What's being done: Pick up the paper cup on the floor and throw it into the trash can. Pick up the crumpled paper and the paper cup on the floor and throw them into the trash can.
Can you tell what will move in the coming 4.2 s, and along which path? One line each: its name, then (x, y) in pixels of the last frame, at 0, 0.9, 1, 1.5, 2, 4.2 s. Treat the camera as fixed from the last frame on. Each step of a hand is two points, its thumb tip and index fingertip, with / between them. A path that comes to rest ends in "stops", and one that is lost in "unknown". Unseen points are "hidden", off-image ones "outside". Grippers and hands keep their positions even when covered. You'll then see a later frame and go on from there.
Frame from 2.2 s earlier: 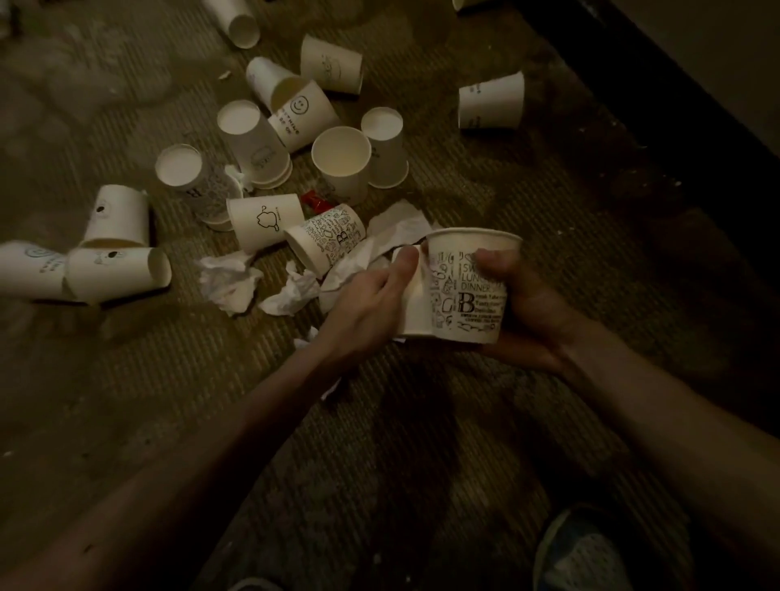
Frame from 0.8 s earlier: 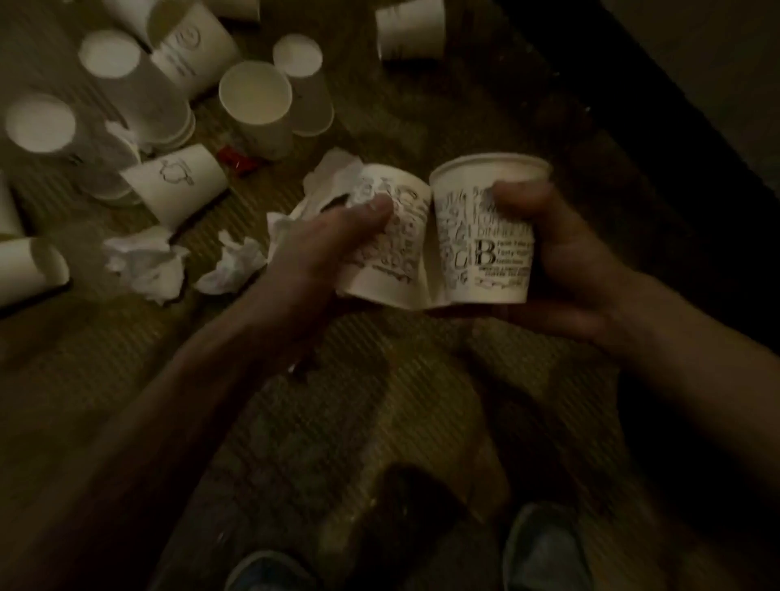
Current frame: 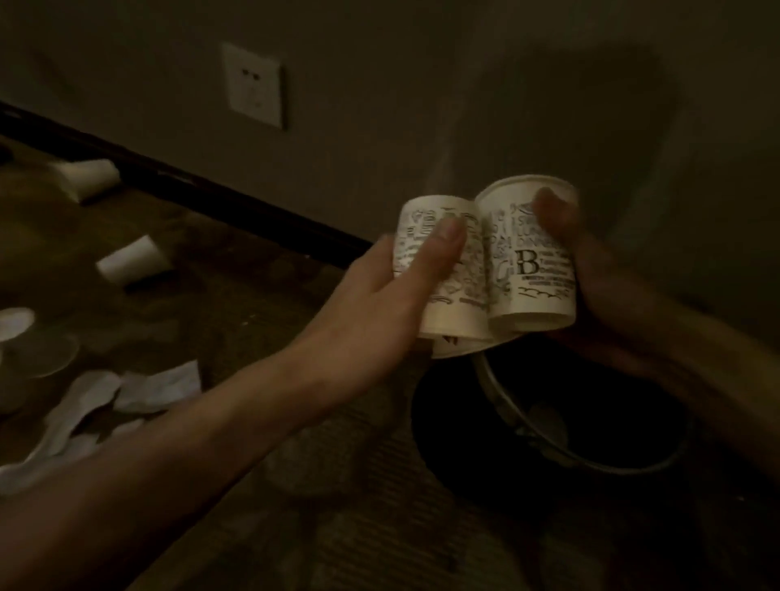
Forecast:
wad of crumpled white paper: outside outside outside outside outside (160, 490)
creased white paper sheet: (158, 388) (158, 388) (158, 388) (158, 388) (158, 388) (192, 383)
left hand: (458, 221)/(486, 255) (409, 287)/(374, 319) (304, 323)/(252, 372) outside (33, 584)/(44, 573) (181, 494)/(168, 490)
right hand: (534, 208)/(457, 238) (435, 342)/(449, 330) (340, 375)/(354, 355) (90, 533)/(87, 522) (39, 555)/(23, 587) (140, 454)/(127, 487)

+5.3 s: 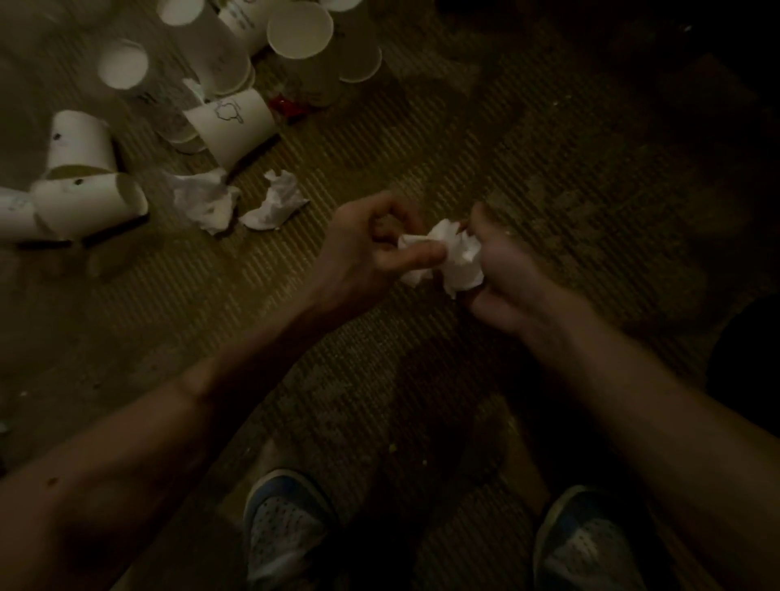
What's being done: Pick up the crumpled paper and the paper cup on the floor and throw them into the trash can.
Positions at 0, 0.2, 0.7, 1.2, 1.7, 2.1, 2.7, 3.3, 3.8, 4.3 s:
wad of crumpled white paper: (448, 257) (421, 246) (379, 251) (386, 254) (360, 247) (358, 255) (348, 237) (370, 227) outside outside
crumpled paper ball: (204, 199) (204, 199) (204, 199) (299, 212) (347, 232) hidden hidden hidden hidden hidden
crumpled paper piece: (275, 201) (275, 201) (275, 201) (318, 249) (362, 266) hidden hidden hidden hidden hidden
paper cup with cloud doodle: (232, 127) (232, 127) (232, 127) (232, 127) (232, 127) (232, 127) (232, 127) (301, 218) outside hidden
left hand: (443, 252)/(419, 235) (439, 261)/(424, 252) (279, 200)/(203, 172) (319, 220)/(296, 196) (360, 232)/(363, 225) (369, 250)/(353, 195) (268, 148)/(219, 88) (314, 217)/(278, 175) outside unknown
right hand: (472, 206)/(421, 236) (428, 201)/(374, 227) (355, 202)/(353, 231) (369, 204)/(349, 228) (373, 161)/(307, 213) (343, 209)/(300, 214) (312, 202)/(307, 218) (374, 155)/(344, 204) outside unknown

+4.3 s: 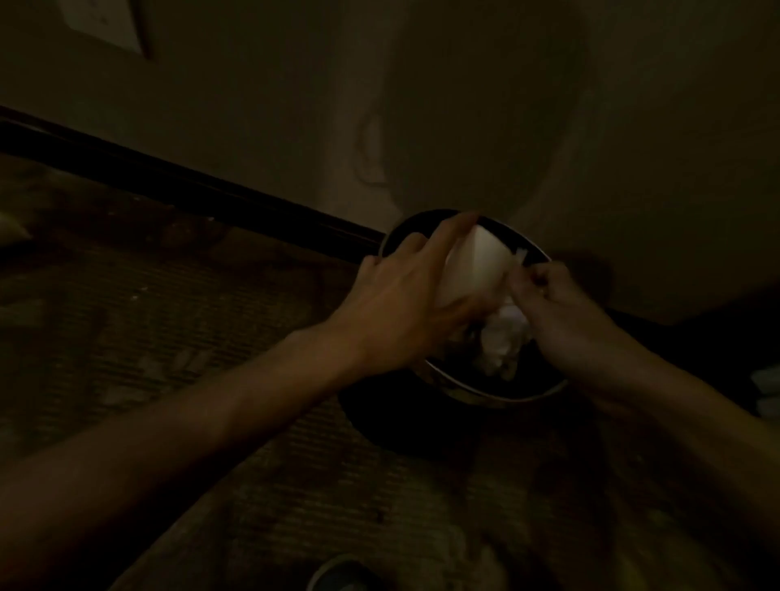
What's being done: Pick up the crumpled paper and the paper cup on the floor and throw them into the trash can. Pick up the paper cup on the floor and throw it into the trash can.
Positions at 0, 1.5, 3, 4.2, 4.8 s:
right hand: (506, 258)/(501, 271) outside outside outside outside

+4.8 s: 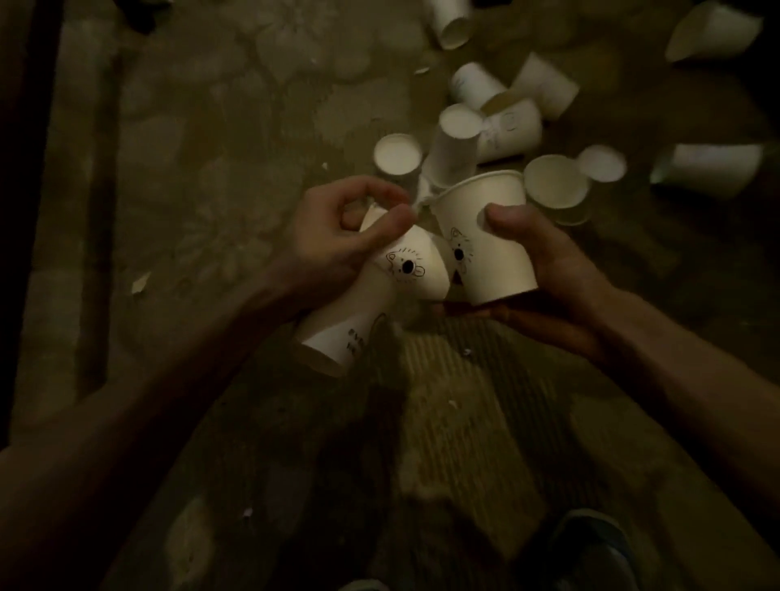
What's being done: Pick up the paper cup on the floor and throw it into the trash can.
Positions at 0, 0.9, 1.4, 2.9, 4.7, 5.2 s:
paper cup with smiley and text: (345, 327) hidden outside hidden hidden hidden
paper cup with smiley and text: (556, 186) (556, 186) (556, 186) (556, 186) (367, 113) (367, 28)
paper cup with smiley and text: (597, 173) (597, 173) (597, 173) (597, 173) hidden (466, 127)
paper cup with dense lettering: (399, 165) (399, 165) (399, 165) (399, 165) hidden (407, 116)

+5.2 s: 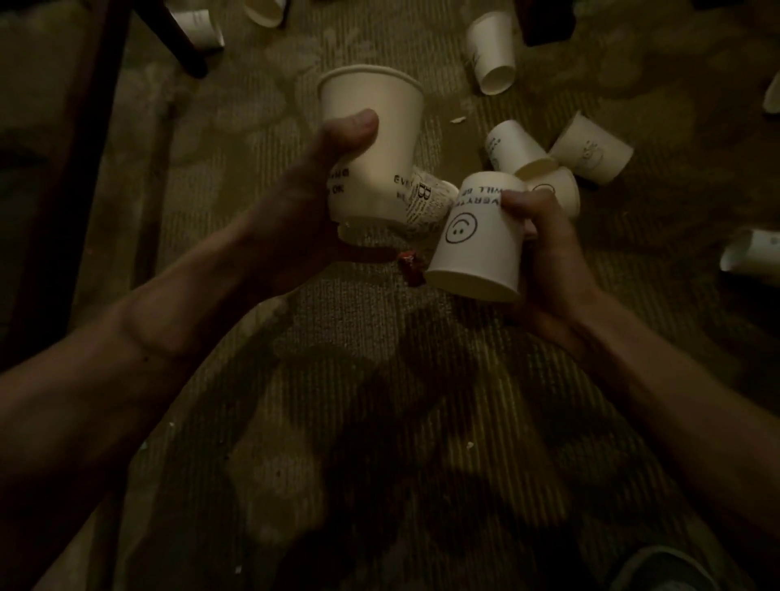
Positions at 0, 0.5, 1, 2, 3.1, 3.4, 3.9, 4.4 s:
paper cup with smiley and text: (370, 146) (391, 233) (439, 246) hidden hidden hidden hidden hidden
paper cup with smiley and text: (480, 236) (480, 268) (602, 318) hidden hidden hidden hidden hidden
paper cup with dense lettering: (427, 201) (427, 273) (505, 311) hidden hidden hidden hidden hidden
left hand: (366, 126)/(403, 149) (413, 223)/(403, 235) (479, 236)/(451, 251) unknown
right hand: (504, 201)/(463, 201) (486, 233)/(466, 228) (626, 278)/(581, 286) unknown

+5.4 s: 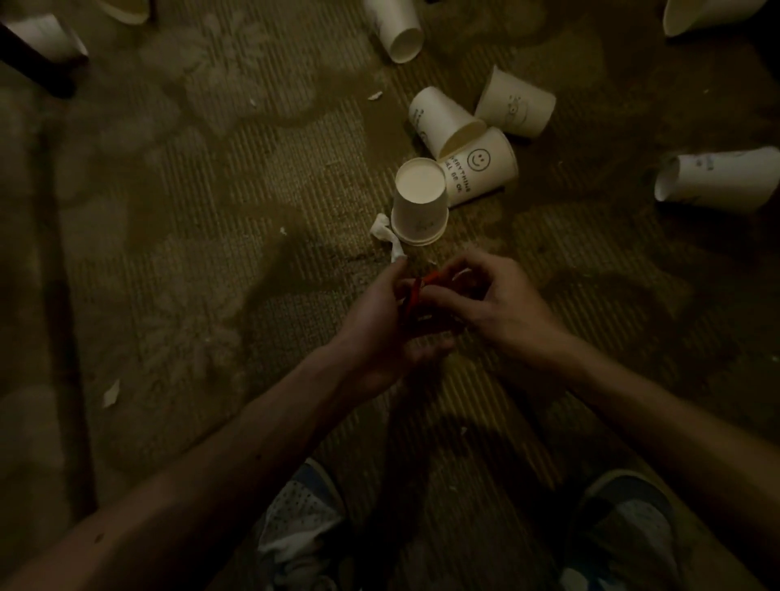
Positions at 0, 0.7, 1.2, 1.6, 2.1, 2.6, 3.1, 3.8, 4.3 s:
red candy wrapper: (448, 280) (317, 281) hidden hidden hidden hidden hidden hidden hidden
red candy wrapper: (413, 296) (315, 285) hidden hidden hidden hidden hidden hidden hidden
small white paper scrap: (388, 235) (388, 235) (392, 236) (386, 239) (397, 182) (404, 142) (417, 90) hidden hidden
white paper cup with small print: (445, 122) (445, 122) (445, 122) (445, 122) (445, 122) (444, 122) (446, 69) hidden hidden
left hand: (408, 259)/(452, 282) (344, 263)/(347, 275) (338, 222)/(357, 258) (363, 194)/(426, 246) (419, 171)/(422, 233) (416, 95)/(397, 91) (424, 33)/(424, 42) unknown
right hand: (422, 289)/(429, 281) (383, 278)/(382, 233) (390, 263)/(390, 269) (381, 256)/(368, 256) (415, 243)/(394, 238) (452, 101)/(476, 104) (450, 80)/(476, 78) unknown

